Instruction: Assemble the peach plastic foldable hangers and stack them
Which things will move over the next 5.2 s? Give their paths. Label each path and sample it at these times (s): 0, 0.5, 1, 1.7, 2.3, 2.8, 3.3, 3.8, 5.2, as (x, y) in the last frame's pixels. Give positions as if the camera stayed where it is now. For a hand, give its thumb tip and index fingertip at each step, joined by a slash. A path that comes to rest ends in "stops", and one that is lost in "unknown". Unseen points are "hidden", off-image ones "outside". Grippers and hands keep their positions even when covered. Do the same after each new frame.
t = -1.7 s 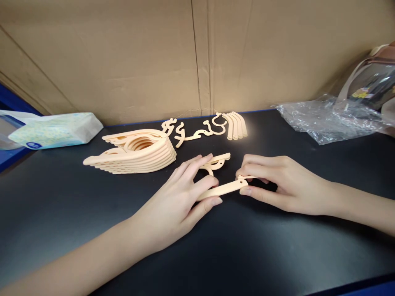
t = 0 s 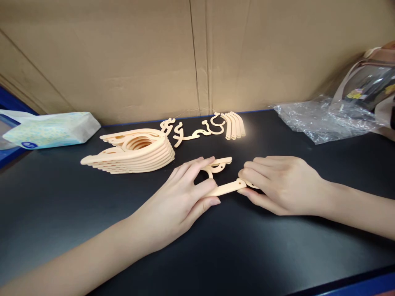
peach foldable hanger: (215, 179) (215, 180) (216, 181) (212, 189) (211, 187) (212, 189) (211, 192) (207, 187) (217, 184)
left hand: (215, 198)/(211, 201) (215, 198)/(212, 202) (215, 199)/(213, 202) (220, 206)/(217, 182) (221, 207)/(209, 172) (222, 210)/(208, 171) (225, 215)/(208, 167) (223, 210)/(208, 159) (198, 178)/(212, 168)
right hand: (239, 187)/(251, 187) (238, 191)/(249, 188) (238, 191)/(250, 190) (243, 197)/(251, 195) (247, 184)/(233, 192) (251, 191)/(237, 199) (246, 212)/(225, 203) (250, 204)/(223, 213) (243, 177)/(225, 172)

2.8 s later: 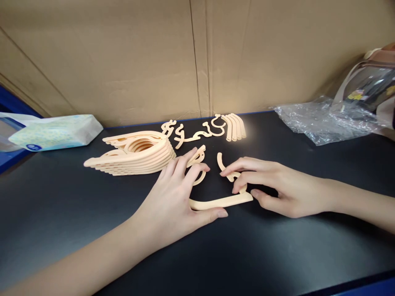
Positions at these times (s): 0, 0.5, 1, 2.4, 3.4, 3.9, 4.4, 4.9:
peach foldable hanger: (213, 191) (213, 194) (208, 189) (218, 186) (223, 192) (227, 195) stops
left hand: (224, 212)/(209, 173) (227, 217)/(209, 169) (225, 212)/(209, 161) (199, 180)/(213, 170) (224, 220)/(213, 166) (226, 229)/(214, 167) (227, 227)/(218, 168) (217, 213)/(227, 167)
right hand: (253, 193)/(238, 201) (248, 214)/(226, 205) (251, 206)/(225, 215) (245, 179)/(226, 173) (240, 188)/(252, 193) (243, 190)/(257, 197) (245, 192)/(253, 197) (247, 163)/(246, 192)

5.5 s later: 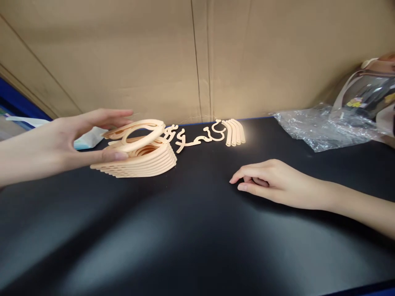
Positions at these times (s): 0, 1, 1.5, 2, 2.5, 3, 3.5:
peach foldable hanger: (135, 136) (135, 144) stops
left hand: (124, 144)/(129, 116) (126, 157)/(132, 128) (126, 162)/(132, 128) stops
right hand: (239, 187)/(233, 187) (238, 192)/(221, 172) stops

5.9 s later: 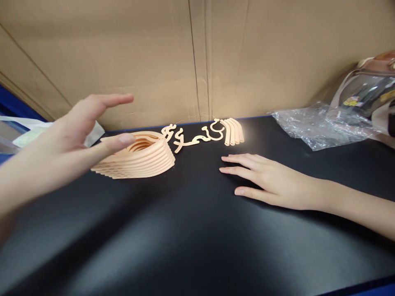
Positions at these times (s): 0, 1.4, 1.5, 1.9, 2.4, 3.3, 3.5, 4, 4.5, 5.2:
pair of curved peach hanger arms: (238, 129) (238, 129) (236, 128) (249, 129) (243, 126) (218, 190) (221, 192) (221, 192) stops
peach hanger hook: (214, 136) (214, 136) (214, 136) (214, 136) (214, 136) (214, 136) (214, 136) (210, 136) (210, 126) (236, 165)
right hand: (237, 192)/(220, 172) (239, 126)/(234, 130) (240, 125)/(237, 131) (245, 125)/(251, 123) (255, 129)/(256, 124) (220, 185)/(221, 179) (220, 149)/(220, 148) (214, 136)/(216, 140) (213, 127)/(213, 131) (248, 171)/(248, 176)

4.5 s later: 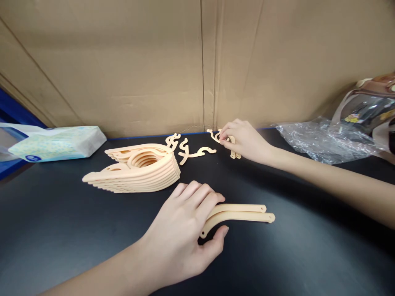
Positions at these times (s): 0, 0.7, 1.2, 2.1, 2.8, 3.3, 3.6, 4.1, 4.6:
peach hanger hook: (217, 138) (247, 182) (247, 182) (258, 190) stops
small notched peach hanger piece: (185, 150) (185, 150) (185, 150) (192, 147) (213, 179) (217, 181) (216, 180) (216, 183) (215, 180)
small notched peach hanger piece: (202, 151) (202, 151) (202, 151) (206, 152) (218, 166) (222, 170) (222, 170) (223, 174) (225, 172)
left hand: (222, 225)/(225, 207) (225, 226)/(229, 209) (227, 224)/(231, 209) (196, 172)/(195, 178) (201, 189)/(210, 189) (203, 192)/(215, 180) (200, 192)/(213, 181) (200, 197)/(213, 186) (199, 196)/(211, 181)
right hand: (222, 140)/(222, 145) (261, 190)/(261, 196) (262, 191)/(258, 193) (225, 156)/(213, 154) (228, 167)/(226, 165) (230, 172)/(229, 173) (233, 176)/(229, 173) (240, 188)/(231, 180) (259, 172)/(242, 173)

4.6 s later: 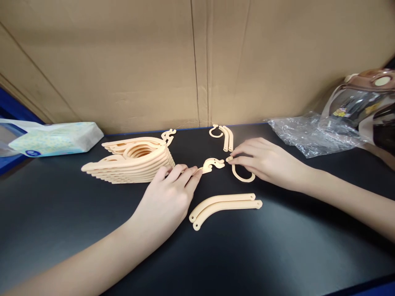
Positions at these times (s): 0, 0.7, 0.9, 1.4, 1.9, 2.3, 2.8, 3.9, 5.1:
peach hanger hook: (243, 172) (243, 172) (243, 172) (243, 172) (243, 172) (243, 172) (243, 172) (244, 172) (228, 164)
left hand: (189, 183)/(201, 171) (194, 182)/(201, 169) (194, 182)/(200, 169) (194, 182)/(201, 169) (194, 182)/(201, 172) (194, 182)/(201, 169) (195, 182)/(201, 169) (197, 184)/(200, 186) (201, 188)/(206, 191)
right hand: (245, 161)/(230, 164) (237, 170)/(219, 167) (236, 171)/(220, 166) (236, 170)/(221, 165) (238, 168)/(223, 167) (237, 169)/(223, 165) (238, 167)/(223, 163) (242, 164)/(235, 167) (228, 176)/(230, 180)

